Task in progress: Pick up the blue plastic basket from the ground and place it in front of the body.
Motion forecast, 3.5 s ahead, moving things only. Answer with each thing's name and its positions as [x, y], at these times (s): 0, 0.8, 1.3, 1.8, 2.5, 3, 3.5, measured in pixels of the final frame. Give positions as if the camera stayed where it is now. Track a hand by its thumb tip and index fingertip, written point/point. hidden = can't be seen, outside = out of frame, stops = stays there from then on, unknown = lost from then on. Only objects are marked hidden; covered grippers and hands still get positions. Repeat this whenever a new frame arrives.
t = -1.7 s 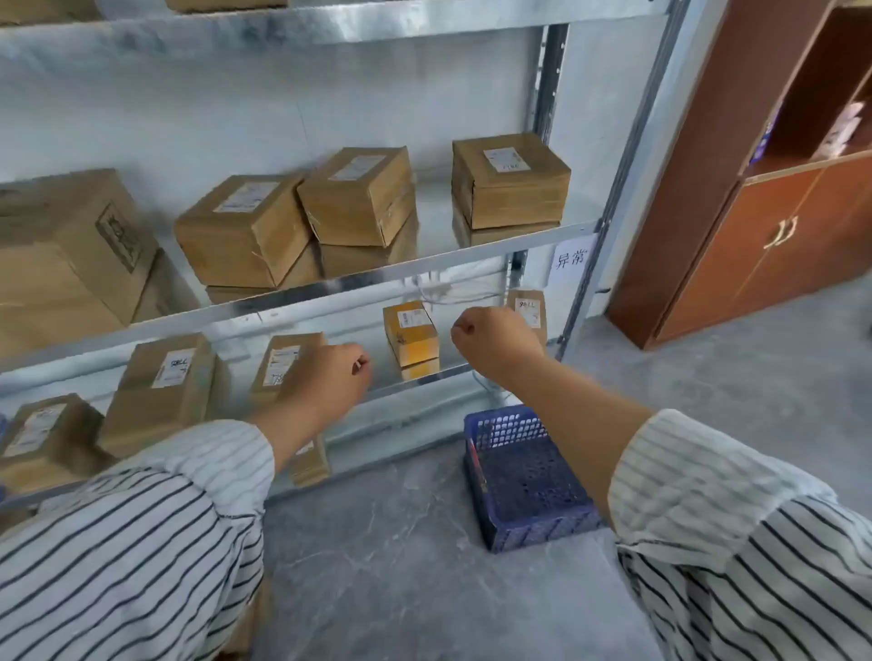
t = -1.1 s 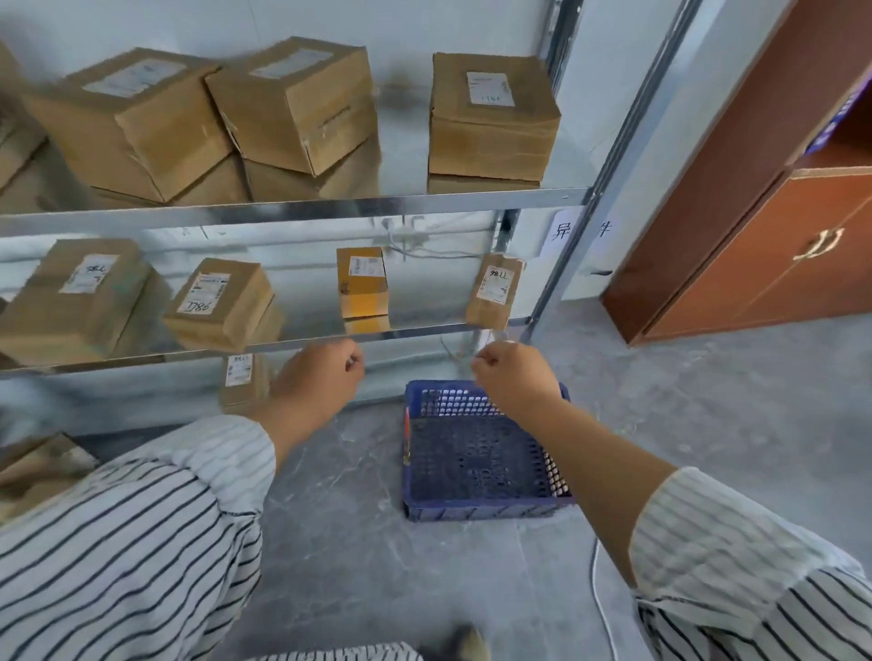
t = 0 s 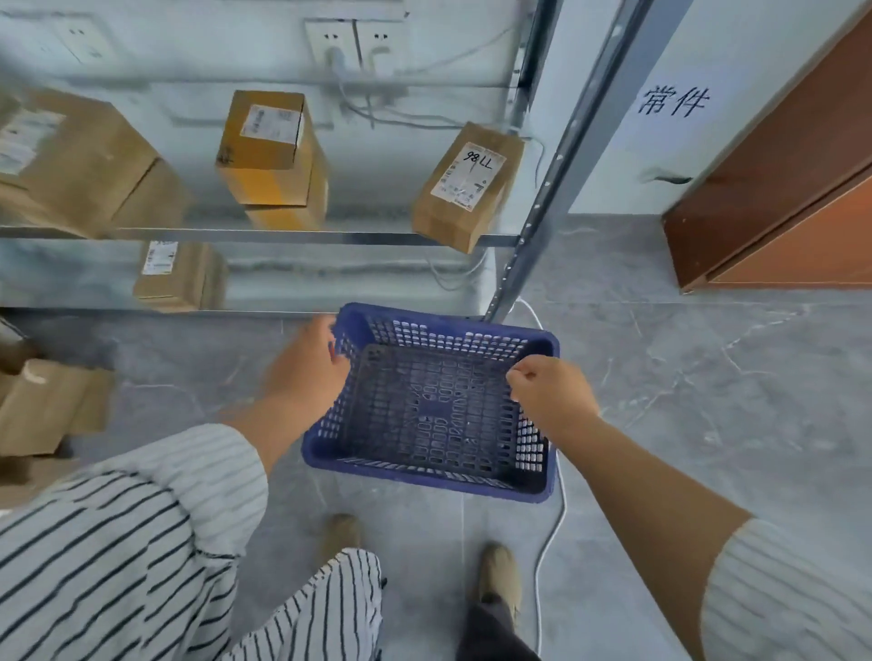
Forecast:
blue plastic basket: [433, 405] [443, 408] [435, 424] [373, 465] [189, 474] [145, 432] [105, 393]
left hand: [337, 353]/[332, 322] [338, 426]/[327, 404] [335, 416]/[331, 416] [216, 498]/[211, 504] outside unknown
right hand: [521, 375]/[511, 391] [544, 422]/[574, 394] [549, 425]/[546, 419] [499, 422]/[494, 410] [310, 394]/[316, 387] unknown

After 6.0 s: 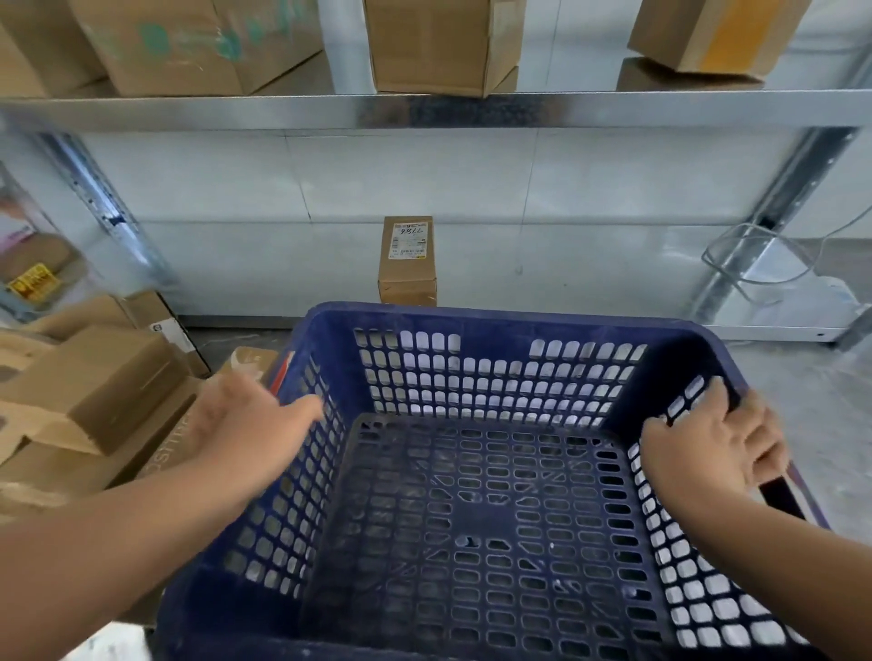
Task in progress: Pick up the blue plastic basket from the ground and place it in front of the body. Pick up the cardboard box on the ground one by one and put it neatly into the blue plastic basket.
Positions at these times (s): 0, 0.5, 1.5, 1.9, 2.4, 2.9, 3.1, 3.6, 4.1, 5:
square box with Chinese notice label: [33, 558] [33, 558] [33, 558] [87, 586] [37, 479] [298, 432] [378, 479] [404, 520] [390, 496] [360, 490]
left hand: [324, 404]/[276, 391] [358, 502]/[358, 498] outside/[290, 644] [37, 634]/[116, 503] outside [232, 430]/[242, 406] [315, 495]/[254, 385] [371, 505]/[358, 476] [364, 527]/[341, 478] [367, 575]/[363, 512]
right hand: [664, 427]/[720, 379] [378, 544]/[373, 560] [294, 635]/[314, 630] [307, 518]/[289, 517] [279, 484]/[277, 456] [325, 469]/[345, 427] [404, 486]/[407, 434] [431, 489]/[464, 448] [433, 504]/[442, 477] [406, 528]/[412, 460]

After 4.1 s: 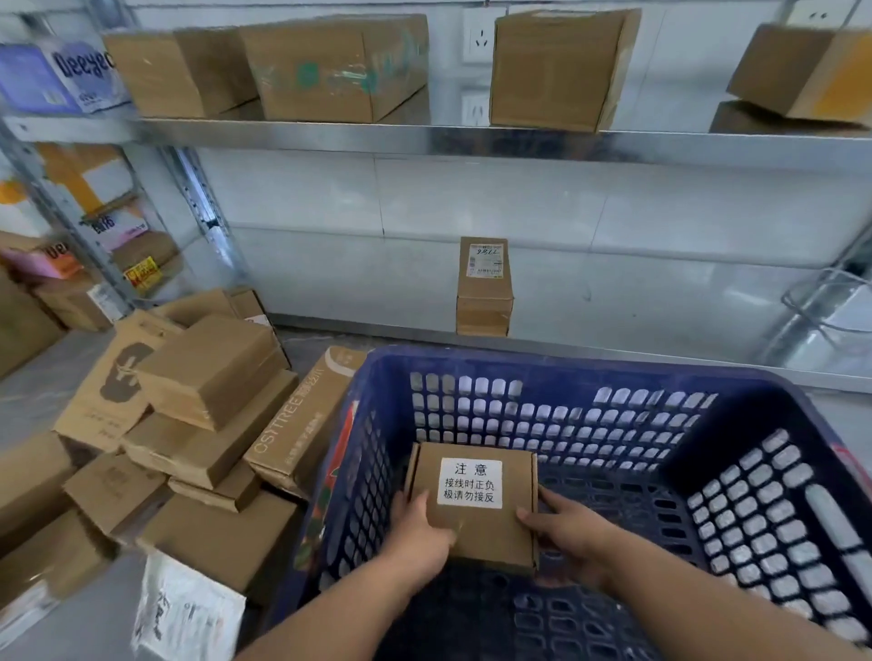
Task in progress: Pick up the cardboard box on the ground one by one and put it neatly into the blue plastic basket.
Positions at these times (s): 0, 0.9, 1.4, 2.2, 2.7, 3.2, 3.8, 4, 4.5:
square box with Chinese notice label: [473, 503] [440, 494] [443, 496] [441, 505] stops
long OSITREE cardboard box: [307, 421] [307, 421] [307, 421] [310, 414] [317, 389] [395, 305] [557, 489] [532, 558] [589, 513]
left hand: [452, 528]/[427, 479] [449, 577]/[441, 516] [438, 571]/[434, 491] [292, 461]/[278, 419] [321, 415]/[276, 394] [321, 378]/[302, 284] [469, 605]/[490, 483] [477, 617]/[482, 470] [544, 556]/[523, 450]
right hand: [515, 516]/[521, 492] [481, 537]/[488, 472] [487, 536]/[474, 475] [342, 441]/[340, 481] [320, 455]/[334, 463] [561, 306]/[487, 367] [621, 470]/[600, 484] [580, 549]/[567, 561] [652, 492]/[635, 504]

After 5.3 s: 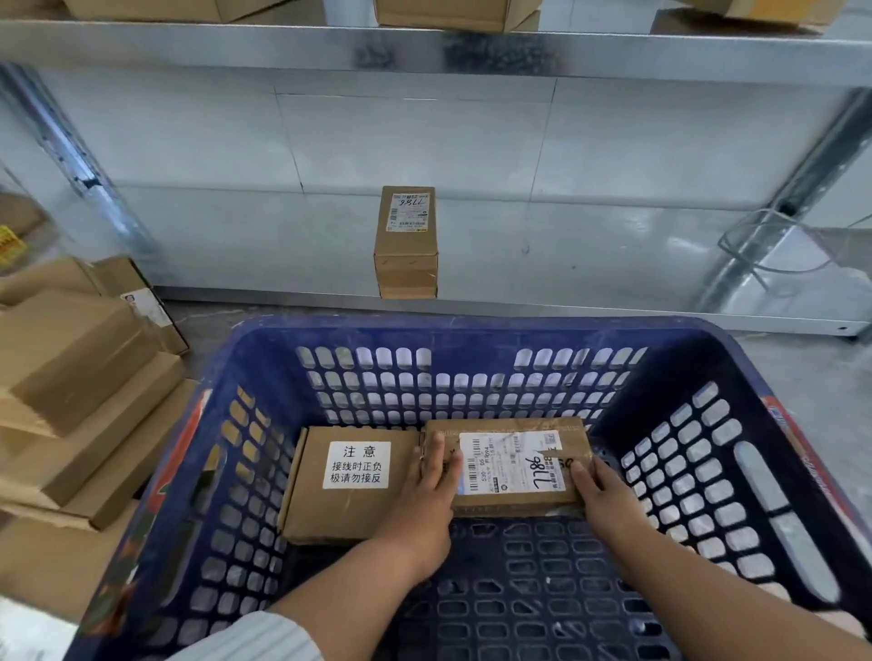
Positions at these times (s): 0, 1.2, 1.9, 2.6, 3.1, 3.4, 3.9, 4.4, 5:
small thick box marked 7786: [61, 358] [61, 358] [49, 356] [35, 227] [345, 433] [409, 458] [364, 441] [353, 440] [353, 438]
left hand: [439, 508]/[459, 440] [292, 367]/[309, 350] [41, 384]/outside outside [190, 355]/[285, 450] [258, 380]/[350, 459] [313, 459]/[315, 459] [289, 483]/[294, 480] [294, 472]/[287, 479]
right hand: [574, 460]/[581, 450] [362, 402]/[362, 403] outside [162, 283]/[162, 304] [374, 473]/[391, 259] [446, 489]/[449, 420] [397, 423]/[387, 464] [380, 450]/[383, 459] [378, 448]/[400, 450]

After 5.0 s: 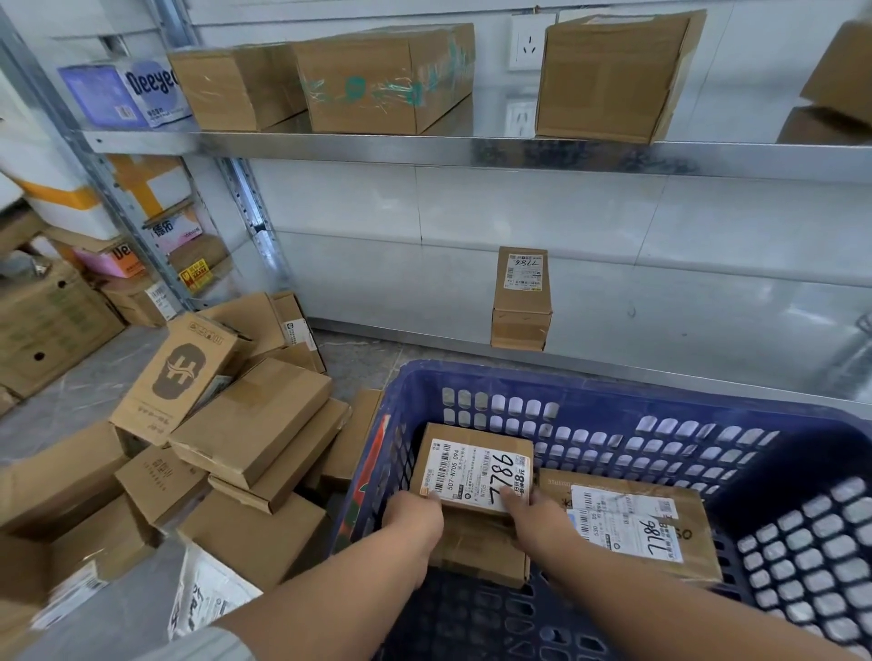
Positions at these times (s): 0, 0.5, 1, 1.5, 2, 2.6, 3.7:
small thick box marked 7786: [474, 473] [472, 473] [469, 476] [473, 471] [463, 487] stops
wide flat box marked 7786: [252, 418] [252, 418] [252, 418] [252, 418] [252, 418] [250, 416] [543, 501]
left hand: [431, 494]/[419, 499] [439, 562]/[466, 464] [430, 567]/[468, 467] [462, 495]/[466, 444] [256, 413]/[258, 410] [235, 434]/[219, 452] [404, 528]/[412, 513]
right hand: [501, 486]/[515, 491] [475, 516]/[477, 456] [515, 534]/[478, 460] [481, 487]/[480, 445] [353, 397]/[351, 418] [319, 440]/[307, 415] [643, 467]/[593, 472]

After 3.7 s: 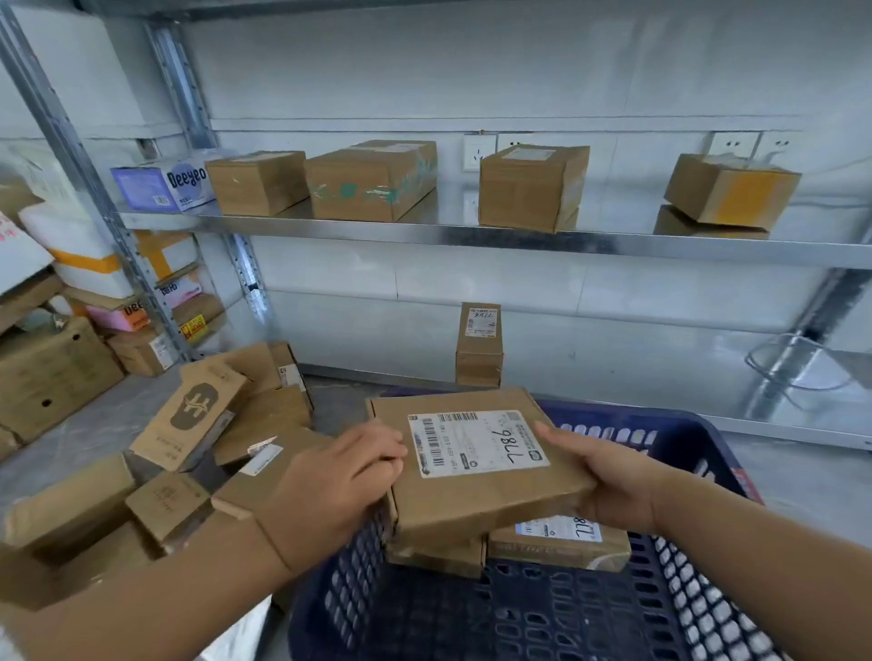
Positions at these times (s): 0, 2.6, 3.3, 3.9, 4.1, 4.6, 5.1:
wide flat box marked 7786: [477, 461] [445, 633] [439, 612] stops
thin box with wraparound label: [268, 473] [268, 473] [268, 473] [272, 476] [277, 476] [260, 355] [477, 431]
left hand: [390, 472]/[395, 462] [423, 604]/[422, 602] [269, 474]/[274, 463] [264, 485]/[248, 510] [269, 494]/[251, 515] [250, 403]/[221, 404] [407, 449]/[402, 447]
right hand: [533, 434]/[514, 449] [498, 591]/[503, 587] [299, 439]/[290, 431] [295, 449]/[287, 443] [298, 450]/[289, 445] [337, 390]/[335, 396] [526, 374]/[516, 398]

